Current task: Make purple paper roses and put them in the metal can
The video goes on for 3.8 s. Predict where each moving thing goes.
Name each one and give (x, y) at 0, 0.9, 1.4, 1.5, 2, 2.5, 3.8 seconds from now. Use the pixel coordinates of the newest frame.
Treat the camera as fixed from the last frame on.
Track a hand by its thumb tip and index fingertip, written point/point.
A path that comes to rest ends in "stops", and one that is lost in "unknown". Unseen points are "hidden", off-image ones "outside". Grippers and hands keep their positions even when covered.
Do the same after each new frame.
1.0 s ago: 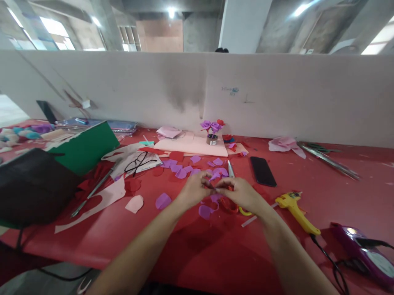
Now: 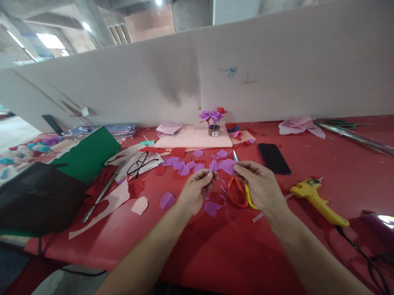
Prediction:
purple paper rose bud on a stem: (213, 166) (218, 170) (218, 170) (218, 170) (221, 171) stops
left hand: (214, 174)/(212, 175) (220, 179)/(218, 180) (219, 180)/(216, 180) (219, 180)/(217, 179) (220, 181)/(218, 180) stops
right hand: (234, 166)/(236, 165) (230, 171)/(230, 169) stops

